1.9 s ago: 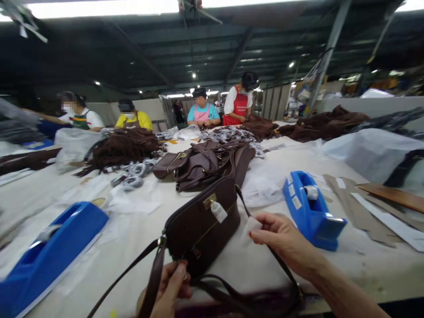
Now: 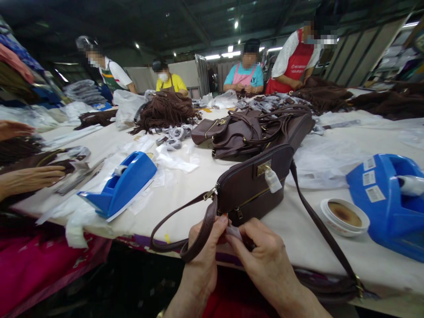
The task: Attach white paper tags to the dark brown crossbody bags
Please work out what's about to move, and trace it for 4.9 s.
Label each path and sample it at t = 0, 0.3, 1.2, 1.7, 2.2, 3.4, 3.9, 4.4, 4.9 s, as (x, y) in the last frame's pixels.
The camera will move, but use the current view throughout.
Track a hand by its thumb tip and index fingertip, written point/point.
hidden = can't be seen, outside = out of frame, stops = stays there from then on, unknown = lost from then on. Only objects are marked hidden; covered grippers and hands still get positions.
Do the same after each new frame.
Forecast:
white paper tag: (233, 233) (231, 229) (235, 232) (235, 232) (234, 227) (232, 230) (230, 230) (229, 228) (229, 225)
left hand: (226, 217)/(229, 224) (220, 224)/(228, 223) (227, 220)/(227, 228) (231, 220)/(230, 225) stops
right hand: (233, 233)/(236, 244) (230, 224)/(230, 235) (228, 213)/(228, 225) (230, 213)/(229, 220) (237, 229)/(239, 226) (239, 226)/(234, 224) (230, 223)/(234, 230) (229, 225)/(233, 231) (233, 231)/(230, 224)

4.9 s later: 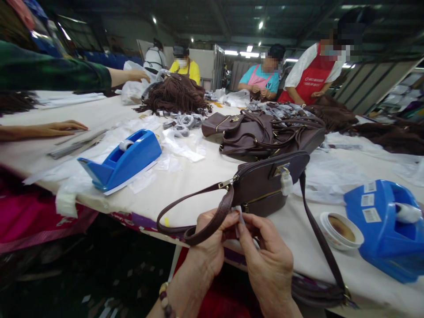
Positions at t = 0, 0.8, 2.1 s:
white paper tag: (239, 219) (236, 213) (231, 221)
left hand: (244, 215)/(239, 217) (237, 213)/(236, 219) (232, 211)/(231, 214)
right hand: (242, 225)/(240, 218) (240, 230)/(233, 214) (234, 214)/(234, 222)

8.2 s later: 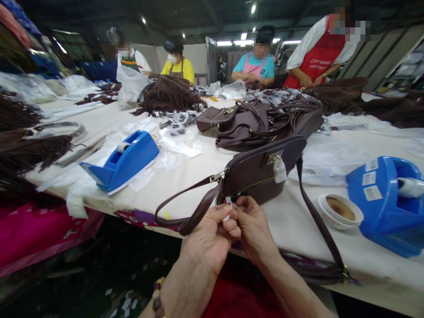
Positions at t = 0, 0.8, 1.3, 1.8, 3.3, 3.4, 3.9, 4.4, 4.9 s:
white paper tag: (228, 208) (228, 211) hidden hidden (229, 214) (229, 215) (229, 216) (228, 216) (223, 202)
right hand: (228, 201)/(239, 207) (238, 203)/(237, 205) (222, 201)/(222, 210) (230, 206)/(225, 211) (228, 209)/(237, 220) (226, 211)/(233, 218) (242, 218)/(242, 222) (248, 220)/(247, 223) (262, 220)/(258, 220)

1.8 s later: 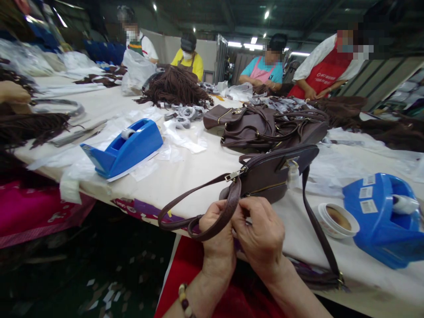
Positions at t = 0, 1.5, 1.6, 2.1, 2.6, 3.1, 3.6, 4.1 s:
dark brown crossbody bag: hidden (275, 177) (275, 179) (275, 179) (274, 181) (264, 179) (267, 179) (261, 173)
white paper tag: hidden (236, 212) (236, 213) (237, 215) (235, 214) (229, 201) (227, 209) (218, 190)
right hand: (239, 205)/(234, 209) (235, 207)/(244, 219) (233, 209)/(240, 217) (250, 217)/(249, 221) (255, 220)/(252, 223) (267, 221)/(263, 221) (305, 202)/(301, 200) (298, 191)/(295, 183)

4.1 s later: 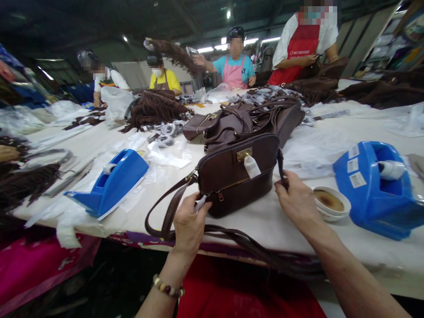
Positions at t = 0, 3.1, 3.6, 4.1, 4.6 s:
right hand: (279, 183)/(276, 175) (331, 164)/(326, 170) (225, 212)/(226, 220) (214, 208)/(211, 215) (218, 208)/(219, 216)

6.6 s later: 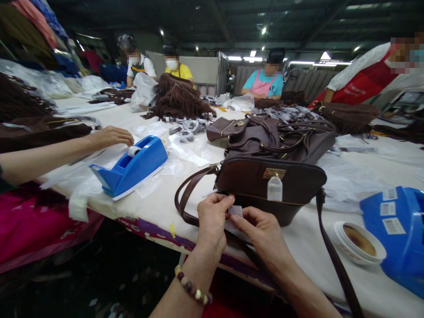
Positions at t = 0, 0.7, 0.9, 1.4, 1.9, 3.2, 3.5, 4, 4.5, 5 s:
white paper tag: (235, 215) (231, 203) (236, 202) (233, 202) (233, 202) (231, 203) (231, 201) (231, 203) stops
left hand: (235, 195)/(231, 203) (225, 203)/(230, 207) (228, 203)/(233, 204) (228, 198)/(227, 205) (231, 197)/(230, 202) (233, 196)/(234, 202) (232, 196)/(232, 203) (230, 198)/(228, 199) (233, 197)/(231, 202) (235, 198)/(232, 204)
right hand: (233, 215)/(234, 224) (231, 202)/(226, 208) (236, 198)/(231, 203) (233, 196)/(231, 205) (233, 195)/(231, 201) (239, 201)/(235, 198) (232, 201)/(235, 203) (229, 201)/(235, 200) stops

